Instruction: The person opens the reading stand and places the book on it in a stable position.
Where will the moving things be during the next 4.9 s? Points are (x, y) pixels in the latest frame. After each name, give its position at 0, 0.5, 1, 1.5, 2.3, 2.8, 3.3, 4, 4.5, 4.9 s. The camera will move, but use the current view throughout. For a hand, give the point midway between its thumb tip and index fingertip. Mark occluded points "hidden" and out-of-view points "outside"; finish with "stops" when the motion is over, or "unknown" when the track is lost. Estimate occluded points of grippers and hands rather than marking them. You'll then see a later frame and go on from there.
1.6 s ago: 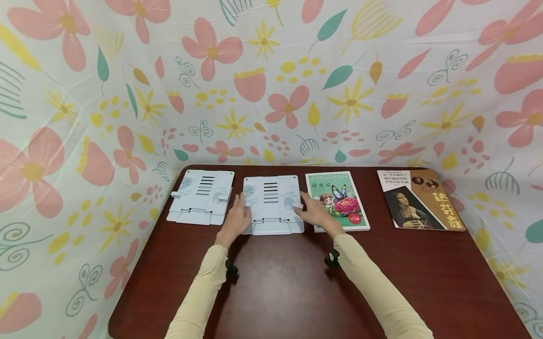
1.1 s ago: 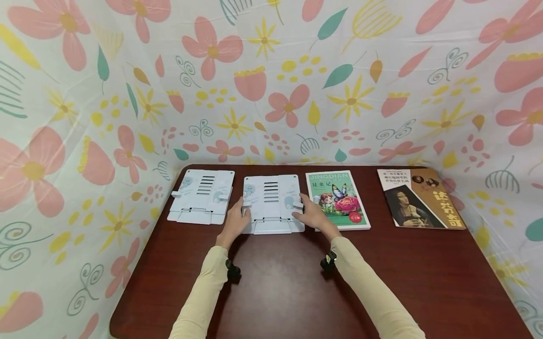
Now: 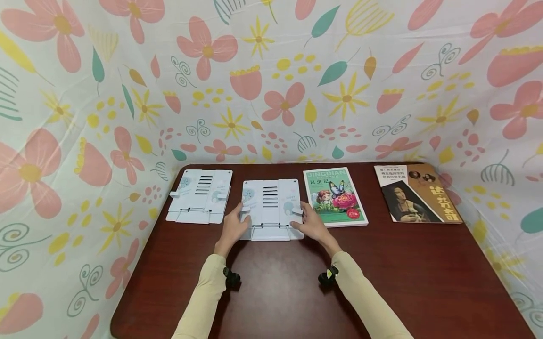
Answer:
white folding reading stand: (271, 209) (273, 215) (274, 220) (275, 223) (276, 226) stops
left hand: (254, 209) (256, 214) (257, 219) (258, 222) (257, 224) (254, 206) stops
right hand: (304, 212) (306, 218) (309, 223) (311, 226) (313, 229) (311, 234) (306, 251) stops

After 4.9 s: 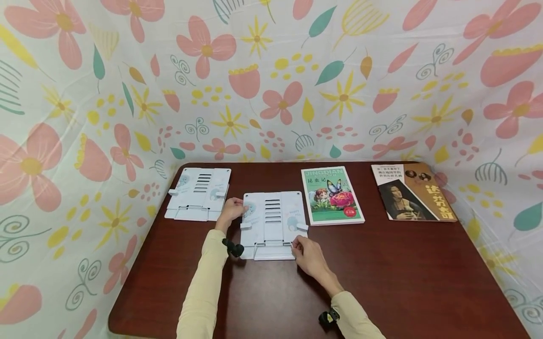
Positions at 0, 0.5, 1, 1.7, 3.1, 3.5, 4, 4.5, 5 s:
left hand: (255, 205) (255, 205) (255, 205) (255, 205) (255, 204) (255, 202) (251, 199) (250, 197) (249, 195)
right hand: (303, 250) (303, 251) (303, 251) (301, 252) (313, 200) (312, 203) (311, 199) (312, 195) (314, 191)

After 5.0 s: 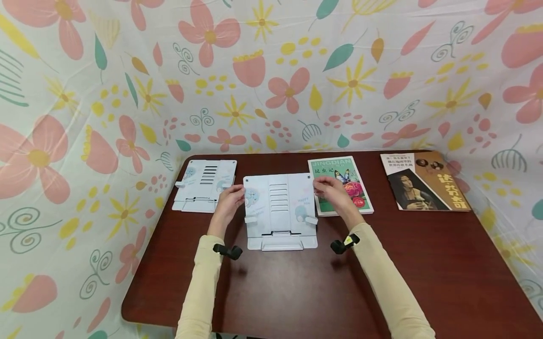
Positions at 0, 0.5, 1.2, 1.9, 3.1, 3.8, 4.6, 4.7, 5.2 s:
white folding reading stand: (280, 210) (279, 212) (280, 217) (280, 224) (281, 231) (282, 231) (277, 224) stops
left hand: (256, 187) (251, 192) (247, 197) (246, 209) (246, 226) (247, 225) (242, 200) (241, 194) (251, 186)
right hand: (321, 182) (324, 181) (328, 190) (331, 203) (335, 220) (334, 232) (314, 237) (310, 238) (292, 239)

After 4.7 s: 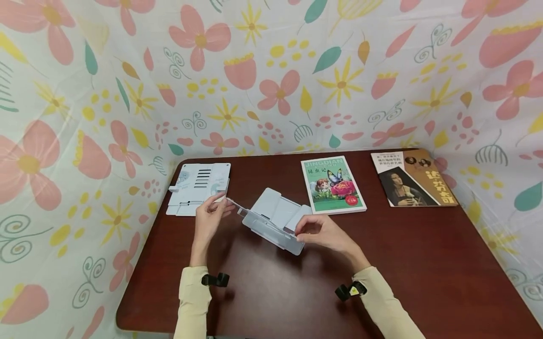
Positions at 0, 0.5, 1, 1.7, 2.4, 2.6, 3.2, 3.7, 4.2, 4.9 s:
white folding reading stand: (272, 223) (270, 223) (266, 218) (267, 211) (269, 214) (269, 214) (270, 214) (275, 213) (286, 213) (291, 213)
left hand: (236, 196) (245, 188) (257, 185) (260, 190) (260, 188) (260, 188) (263, 187) (280, 185) (297, 185) (309, 188)
right hand: (305, 237) (287, 239) (274, 238) (266, 233) (297, 217) (304, 223) (314, 228) stops

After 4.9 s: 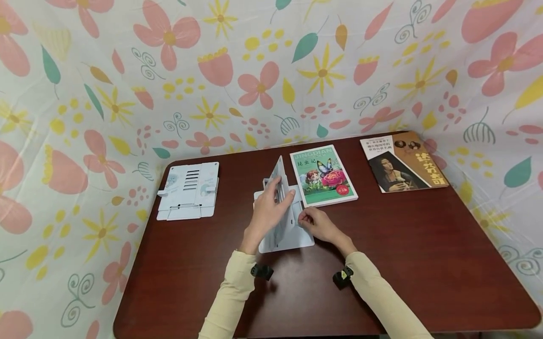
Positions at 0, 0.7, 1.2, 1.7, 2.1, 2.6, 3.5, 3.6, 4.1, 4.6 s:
white folding reading stand: (281, 209) (283, 209) (281, 208) (280, 209) (271, 207) (262, 204) (255, 195) (255, 196) (256, 189) (257, 190)
left hand: (296, 184) (275, 175) (278, 165) (279, 168) (267, 168) (253, 171) (231, 180) (231, 180) (231, 182) (294, 186)
right hand: (309, 222) (316, 220) (303, 237) (302, 235) (300, 230) (299, 218) (298, 186) (298, 183) (298, 173) (340, 172)

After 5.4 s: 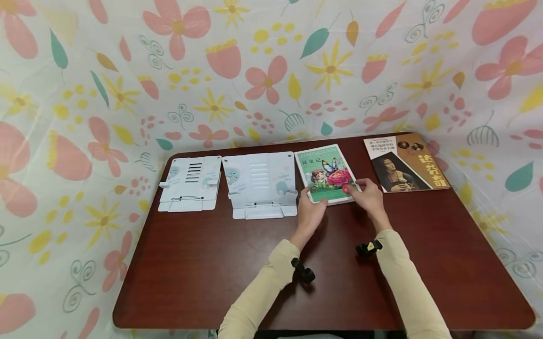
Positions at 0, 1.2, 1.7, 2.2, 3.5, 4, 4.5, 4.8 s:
green book with butterfly cover: (327, 173) (348, 172) (341, 156) (296, 139) (260, 162) (261, 168) (260, 173) (260, 176)
left hand: (325, 191) (330, 184) (308, 165) (270, 151) (241, 176) (243, 180) (244, 186) (238, 187)
right hand: (361, 184) (370, 195) (353, 182) (324, 168) (294, 179) (294, 184) (294, 189) (298, 189)

